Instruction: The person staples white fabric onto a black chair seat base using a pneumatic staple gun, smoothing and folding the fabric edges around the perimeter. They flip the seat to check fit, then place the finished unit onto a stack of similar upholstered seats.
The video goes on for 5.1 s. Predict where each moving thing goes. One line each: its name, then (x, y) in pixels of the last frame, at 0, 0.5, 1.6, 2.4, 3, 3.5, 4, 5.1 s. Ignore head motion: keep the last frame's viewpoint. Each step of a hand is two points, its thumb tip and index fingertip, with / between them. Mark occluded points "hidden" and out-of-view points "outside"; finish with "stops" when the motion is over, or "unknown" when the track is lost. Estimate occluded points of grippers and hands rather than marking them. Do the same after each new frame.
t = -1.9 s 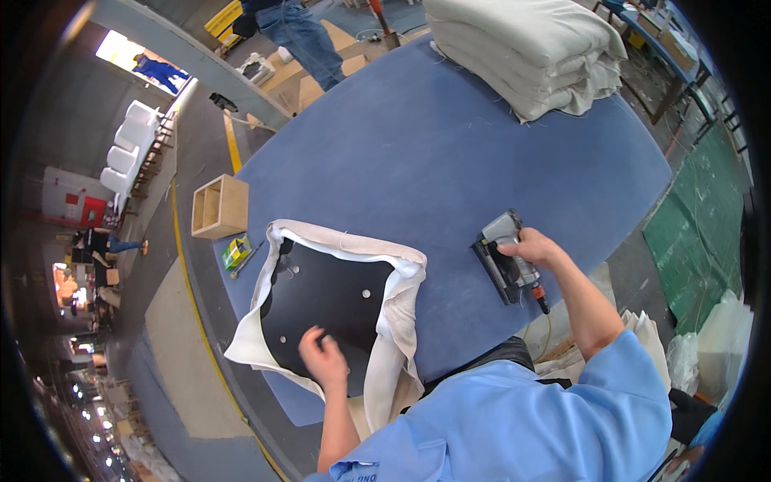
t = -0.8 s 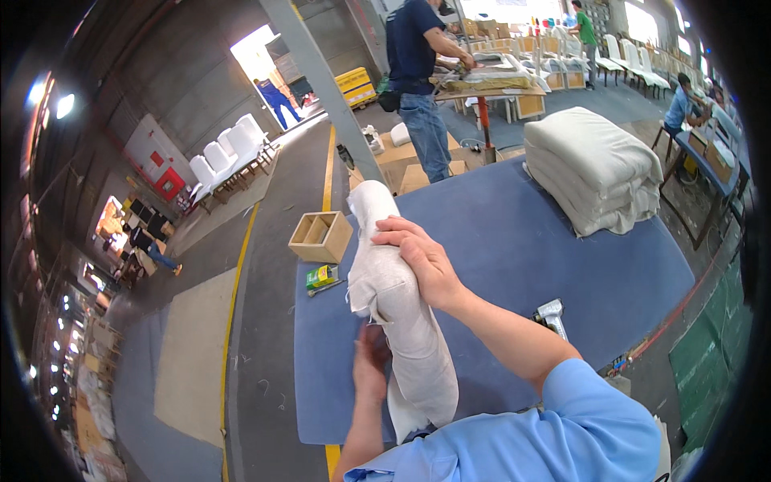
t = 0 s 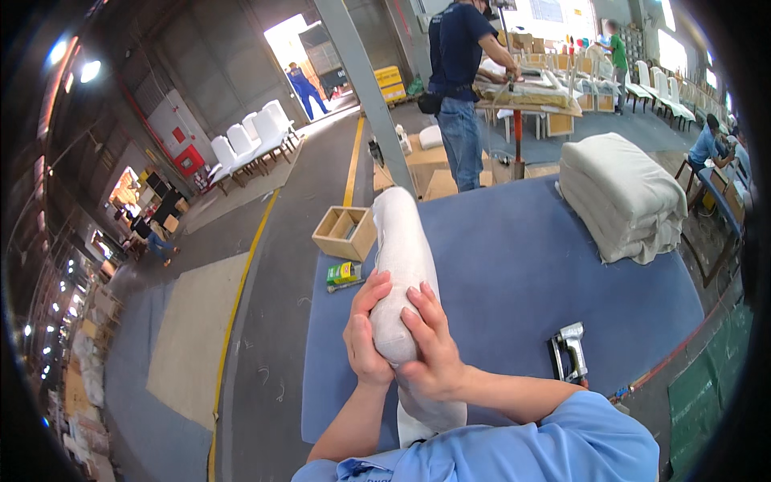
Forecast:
white upholstered seat with black base: (410, 307) (408, 317) (396, 344) (402, 367) (424, 352) (605, 219) (654, 133) (644, 168)
left hand: (357, 322)/(382, 284) (437, 345)/(415, 310) (317, 429)/(314, 399) (317, 410)/(335, 411) (355, 396)/(371, 394) (540, 285)/(528, 248) (490, 364)/(482, 345) (460, 411)/(461, 392)
right hand: (412, 362)/(407, 304) (377, 314)/(337, 288) (384, 207)/(370, 205) (445, 400)/(433, 396) (453, 385)/(469, 362) (651, 282)/(643, 270) (687, 167)/(680, 161) (663, 316)/(667, 315)

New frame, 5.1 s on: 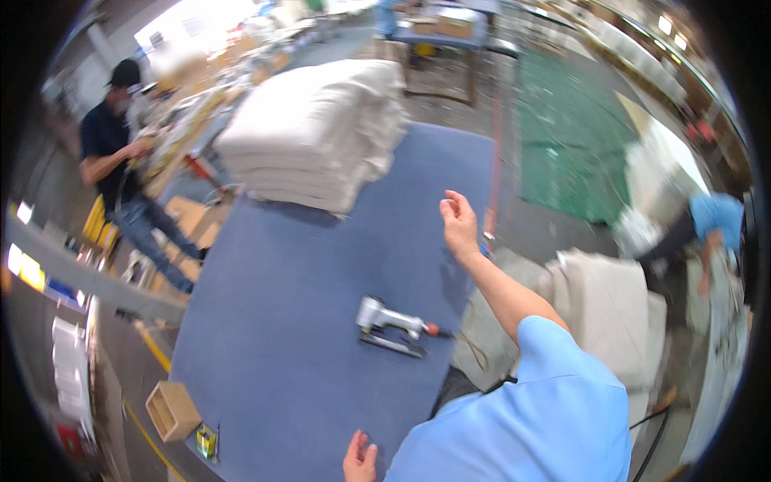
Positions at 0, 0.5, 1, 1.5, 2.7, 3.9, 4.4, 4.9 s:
white upholstered seat with black base: (605, 316) (605, 316) (605, 316) (682, 310) (673, 290) (311, 467) (324, 455) (279, 447)
left hand: (372, 446)/(356, 432) (377, 454)/(372, 436) (458, 424)/(457, 404) (564, 351)/(553, 347) (578, 300)/(564, 302) outside outside outside
right hand: (441, 199)/(445, 191) (516, 453)/(519, 451) (570, 407)/(565, 407) (636, 352)/(635, 356) (641, 368)/(638, 359) (407, 380)/(384, 368) (385, 363)/(374, 352) (305, 368)/(310, 350)

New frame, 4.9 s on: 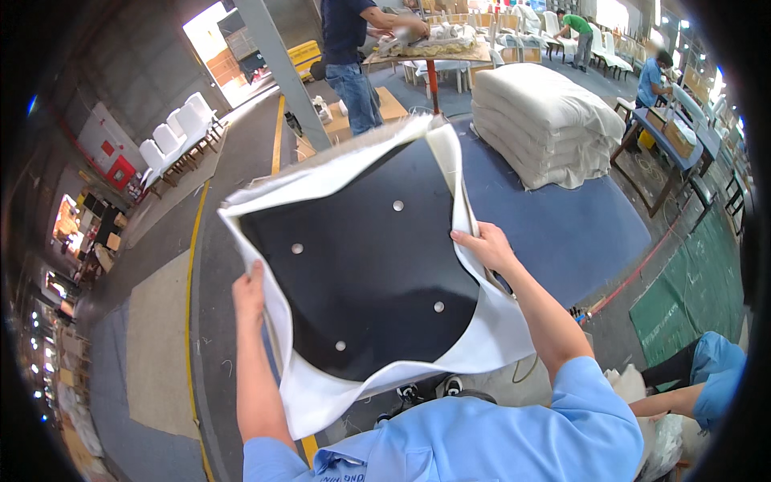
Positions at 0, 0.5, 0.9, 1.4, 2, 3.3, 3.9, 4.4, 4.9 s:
silver pneumatic staple gun: (496, 280) (496, 280) (496, 280) (496, 280) (496, 280) (496, 280) (496, 280) (523, 280) (416, 223)
white upholstered seat with black base: (367, 268) (392, 287) (392, 288) (396, 295) stops
left hand: (257, 260)/(263, 274) (325, 364)/(325, 362) (322, 363)/(335, 360) (329, 391)/(334, 389) (291, 366)/(287, 361) (314, 273)/(311, 265) (324, 285)/(319, 271) (331, 274)/(322, 262) (337, 272)/(331, 264)
right hand: (453, 235)/(459, 234) (494, 317)/(497, 322) (507, 325)/(501, 329) (528, 319)/(527, 332) (479, 265)/(491, 266) (332, 267)/(323, 263) (401, 250)/(399, 244) (520, 282)/(528, 274) (412, 232)/(404, 208)

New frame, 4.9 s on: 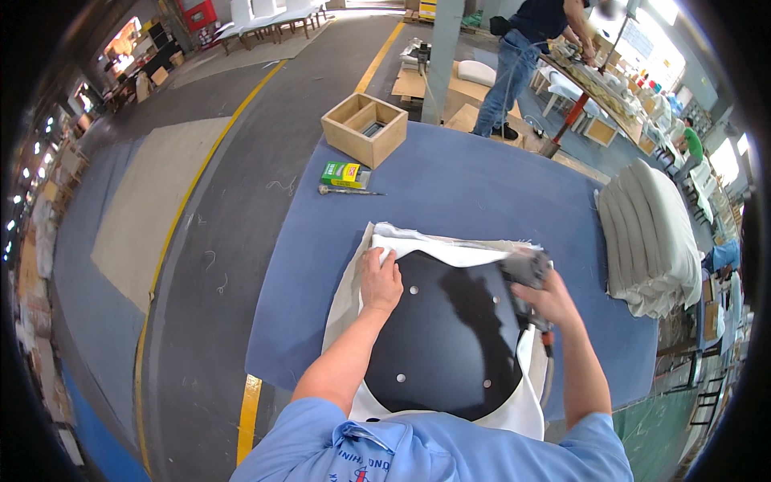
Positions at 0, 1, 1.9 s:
silver pneumatic staple gun: (528, 287) (509, 289) (564, 357)
left hand: (397, 265)/(393, 251) (380, 265)/(381, 248) (513, 252)/(512, 245)
right hand: (515, 291)/(518, 255) (492, 290)/(502, 283) (523, 268)/(525, 266)

